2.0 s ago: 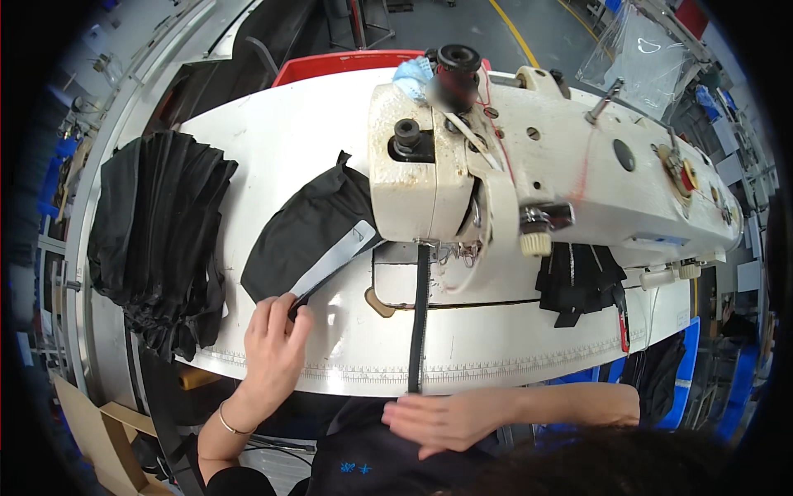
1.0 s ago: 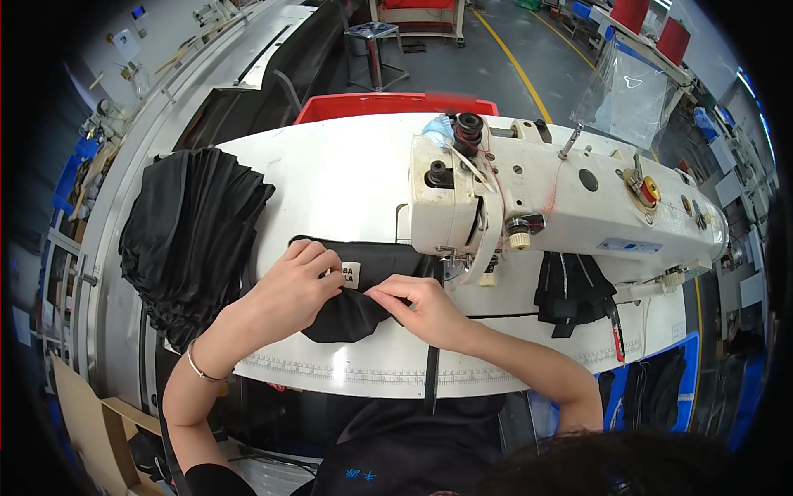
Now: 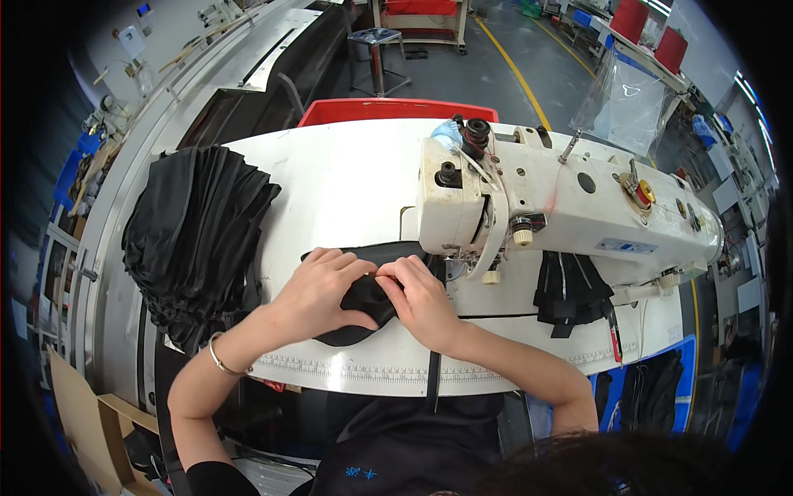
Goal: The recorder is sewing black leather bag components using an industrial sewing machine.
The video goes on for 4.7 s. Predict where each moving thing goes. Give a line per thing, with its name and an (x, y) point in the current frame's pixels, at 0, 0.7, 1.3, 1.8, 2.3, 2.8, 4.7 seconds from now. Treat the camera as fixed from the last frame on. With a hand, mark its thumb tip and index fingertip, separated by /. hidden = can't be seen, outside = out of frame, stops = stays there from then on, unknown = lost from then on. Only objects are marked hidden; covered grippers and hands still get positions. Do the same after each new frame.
black fabric bag piece: (367, 290) (373, 289) (350, 261) (331, 256) (313, 265) (305, 283) (329, 254)
black zipper strip: (434, 362) (434, 362) (434, 362) (443, 307) (439, 327) (437, 324) (442, 304)
left hand: (368, 301)/(364, 275) (373, 287)/(371, 281) (416, 295)/(410, 279) (406, 294)/(419, 276) (395, 306)/(409, 289) (396, 314)/(416, 296) (405, 309)/(422, 295)
right hand: (384, 284)/(384, 278) (407, 310)/(409, 293) (432, 413)/(402, 380) (450, 324)/(438, 305) (440, 329)/(437, 316) (441, 328)/(445, 321) (441, 330)/(426, 304)

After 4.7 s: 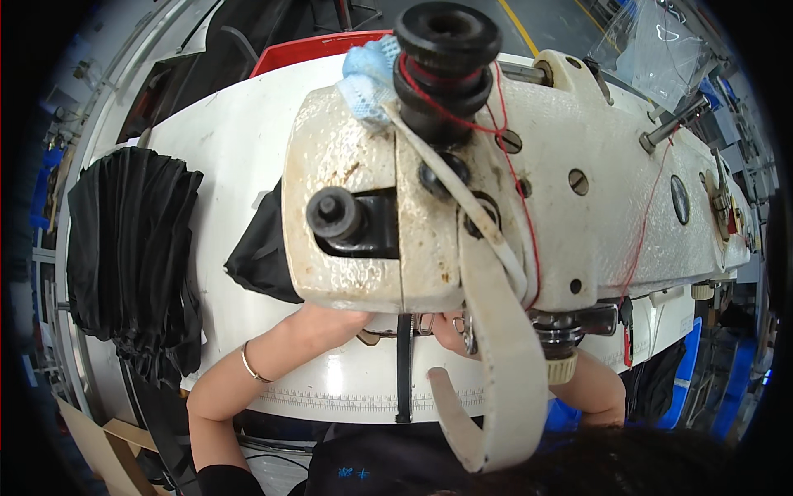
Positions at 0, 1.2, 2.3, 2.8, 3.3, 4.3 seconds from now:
black fabric bag piece: (265, 254) (288, 248) (289, 246) (260, 282) (253, 291) (356, 334)
black zipper strip: (404, 353) (403, 345) (385, 349) (401, 351) (407, 353) (412, 349)
left hand: (371, 308)/(391, 290) (378, 299)/(393, 283) (380, 294)/(400, 273) (371, 334)/(392, 315) (386, 339)/(404, 322) (381, 415)/(395, 410)
right hand: (415, 341)/(395, 306) (439, 305)/(424, 287) (421, 319)/(410, 303) (449, 342)/(429, 334) (430, 354)/(409, 335) (436, 404)/(423, 393)

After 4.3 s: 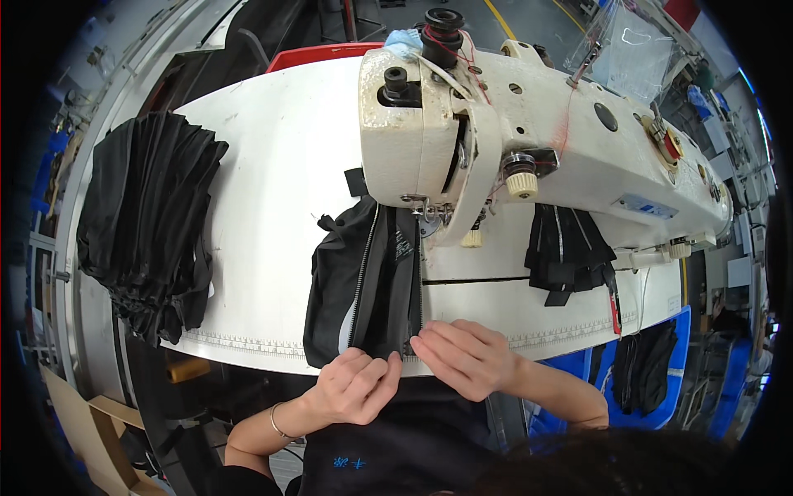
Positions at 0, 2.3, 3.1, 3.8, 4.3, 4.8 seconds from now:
black fabric bag piece: (362, 283) hidden hidden hidden hidden (315, 263)
left hand: (380, 369)/(395, 360) (372, 286)/(390, 267) (371, 290)/(387, 275) (377, 289)/(397, 269) (376, 299)/(399, 277) (381, 291)/(404, 269)
right hand: (434, 355)/(423, 339) (424, 304)/(426, 290) (440, 311)/(442, 297) (440, 300)/(441, 284) (432, 296)/(436, 287) (442, 283)/(424, 271)

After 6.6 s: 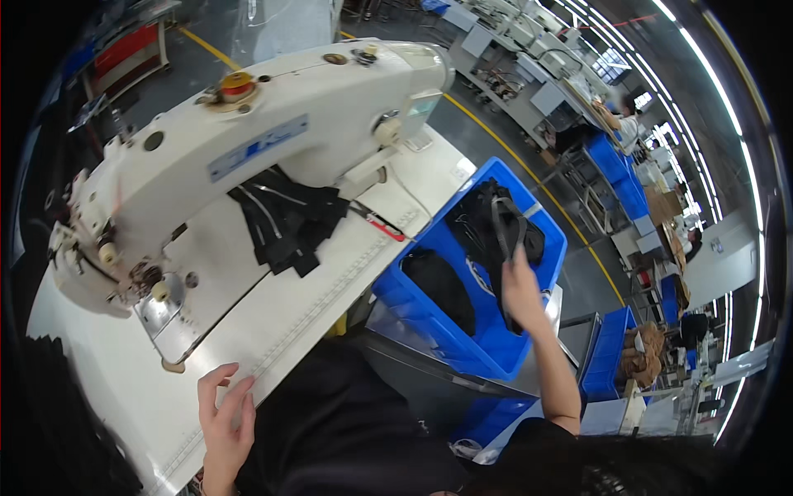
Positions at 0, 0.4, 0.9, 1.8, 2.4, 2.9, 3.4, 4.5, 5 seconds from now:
black fabric bag piece: (506, 242) (432, 281) hidden hidden hidden (426, 299) stops
black fabric bag piece: hidden hidden hidden hidden (114, 371) (134, 412) (138, 398) (180, 380) (161, 374)
left hand: (250, 400)/(254, 384) (252, 386)/(259, 368) (109, 446)/(105, 444) unknown
right hand: (501, 267)/(501, 233) (415, 311)/(418, 291) (385, 284)/(385, 279) unknown

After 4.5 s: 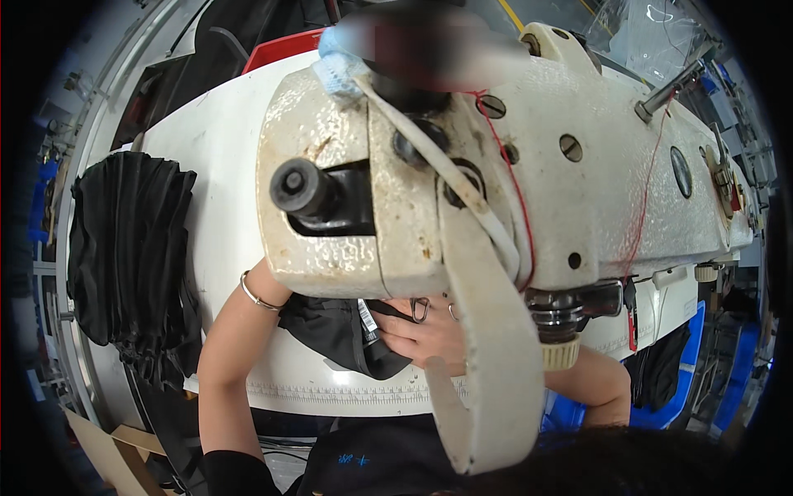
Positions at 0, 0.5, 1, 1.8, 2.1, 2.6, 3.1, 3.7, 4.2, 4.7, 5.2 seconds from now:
black fabric bag piece: (344, 327) (333, 321) (330, 305) (330, 305) (330, 305) (330, 305) (330, 305) (330, 305) (330, 305) (299, 261) (280, 265)
black zipper strip: hidden hidden hidden hidden (605, 377) (480, 430) (405, 425) (410, 449) (419, 447) (433, 353) (427, 351)
left hand: (377, 217)/(386, 197) (306, 234)/(312, 214) (444, 409)/(459, 391) (564, 199)/(566, 177) (553, 193)/(552, 172) (451, 455)/(454, 442) (399, 434)/(402, 415) (212, 393)/(212, 384) (403, 451)/(426, 438) (373, 319)/(370, 298) (381, 314)/(395, 290)
right hand: (405, 336)/(373, 318) (494, 295)/(494, 283) (556, 181)/(561, 157) (571, 182)/(578, 154) (632, 340)/(644, 306) (513, 443)/(499, 411) (416, 428)/(421, 421) (605, 409)/(607, 399) (428, 458)/(418, 446) (455, 330)/(434, 302) (453, 311)/(441, 292)

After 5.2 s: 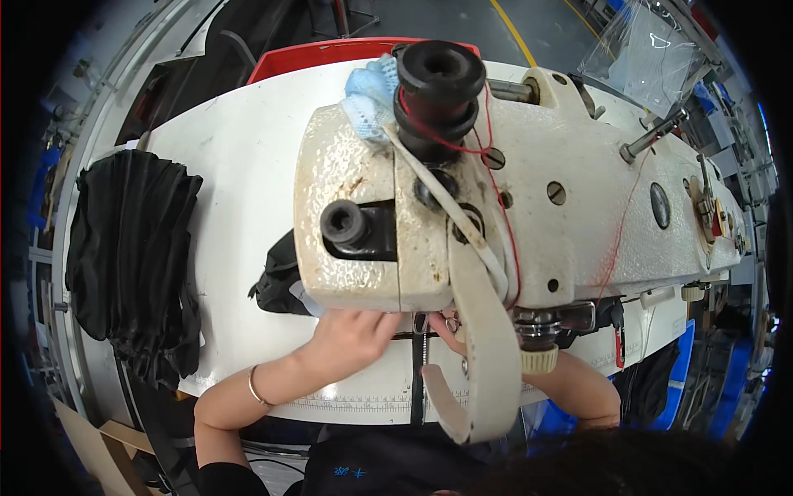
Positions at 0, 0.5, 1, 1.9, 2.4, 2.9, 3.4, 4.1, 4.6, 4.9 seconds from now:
black fabric bag piece: (283, 275) (263, 271) (258, 277) (262, 278) (274, 274) (278, 290) (271, 273) (288, 261) (300, 286) (292, 304)
black zipper strip: (419, 362) (415, 366) (407, 370) (408, 371) (412, 370) (404, 364) (406, 362) (406, 353) (404, 353) (407, 359)
left hand: (376, 325)/(390, 303) (368, 316)/(386, 299) (360, 321)/(381, 303) (361, 327)/(383, 314) (368, 329)/(388, 312) (374, 338)/(391, 314) (374, 319)/(392, 297) (381, 316)/(383, 293) (372, 329)/(379, 311) (374, 341)/(395, 317)
right hand: (444, 324)/(433, 306) (431, 338)/(424, 312) (415, 355)/(400, 323) (411, 357)/(393, 330) (413, 363)/(392, 335) (417, 344)/(401, 320) (415, 331)/(409, 321) (447, 317)/(421, 294) (421, 334)/(411, 319) (430, 350)/(423, 341)

